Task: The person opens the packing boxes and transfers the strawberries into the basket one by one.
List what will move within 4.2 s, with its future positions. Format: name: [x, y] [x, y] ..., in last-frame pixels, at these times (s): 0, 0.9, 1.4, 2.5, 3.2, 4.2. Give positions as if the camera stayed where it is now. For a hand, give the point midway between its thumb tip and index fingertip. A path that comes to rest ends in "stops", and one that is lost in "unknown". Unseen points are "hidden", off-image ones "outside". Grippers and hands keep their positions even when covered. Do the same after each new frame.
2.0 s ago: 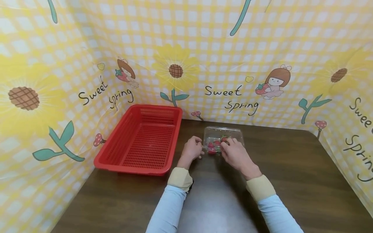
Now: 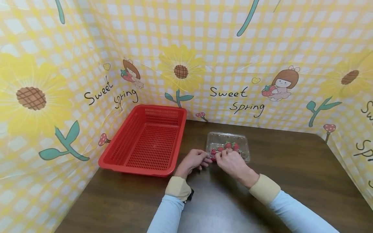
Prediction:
left hand: [203, 155] [202, 156] [203, 158] [167, 157] [105, 138] [112, 139]
right hand: [216, 155] [216, 153] [218, 138] [223, 111] [211, 143] [207, 154]

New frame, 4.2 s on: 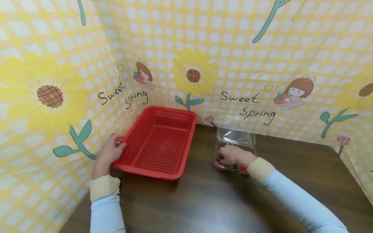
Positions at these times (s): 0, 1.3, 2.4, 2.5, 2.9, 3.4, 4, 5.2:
red strawberry: [220, 158] [195, 118] [152, 126] [151, 128] [153, 135] [155, 143] stops
right hand: [214, 161] [187, 122] [147, 131] [146, 132] [147, 141] [147, 124] [182, 111] [222, 153]

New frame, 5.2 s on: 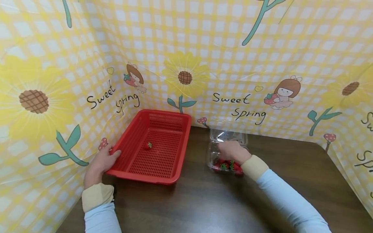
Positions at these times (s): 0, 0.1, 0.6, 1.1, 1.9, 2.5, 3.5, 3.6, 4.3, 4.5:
red strawberry: [221, 161] [221, 161] [221, 159] [219, 148] [194, 122] [161, 116] [135, 139] [136, 143] [145, 156] [145, 156]
right hand: [215, 154] [216, 155] [216, 157] [210, 152] [183, 126] [153, 120] [131, 145] [131, 148] [137, 148] [137, 140]

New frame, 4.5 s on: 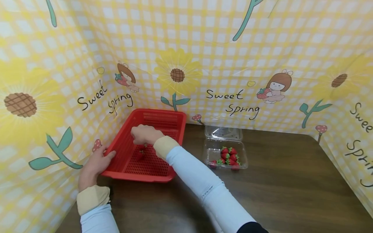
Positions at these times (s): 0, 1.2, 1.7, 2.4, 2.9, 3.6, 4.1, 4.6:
red strawberry: [213, 164] [213, 164] [213, 164] [213, 164] [212, 159] [214, 153] [214, 142] [193, 125]
right hand: [131, 140] [192, 134] [207, 148] [209, 160] [205, 162] [206, 156] [205, 146] [185, 129]

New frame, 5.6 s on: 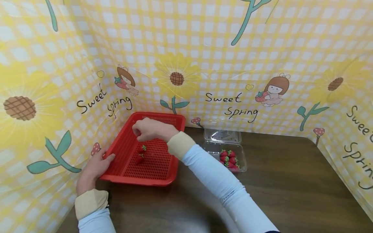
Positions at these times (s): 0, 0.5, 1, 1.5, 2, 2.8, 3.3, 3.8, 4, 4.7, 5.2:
red strawberry: [138, 132] [128, 150] [131, 155] [135, 160] [138, 165] stops
right hand: [134, 138] [127, 155] [126, 161] [128, 163] [131, 154] [153, 122] [181, 122] [208, 142] [214, 148] stops

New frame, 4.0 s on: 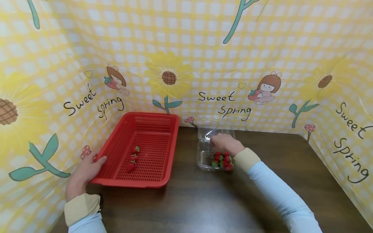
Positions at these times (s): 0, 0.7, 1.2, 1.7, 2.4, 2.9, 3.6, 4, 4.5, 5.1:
red strawberry: [218, 155] [216, 152] [216, 151] [211, 141] [190, 126] [161, 119] [136, 125] [133, 133] [139, 147] [143, 149]
right hand: [208, 148] [211, 151] [210, 150] [207, 147] [180, 130] [151, 124] [129, 129] [130, 137] [134, 147] [136, 125]

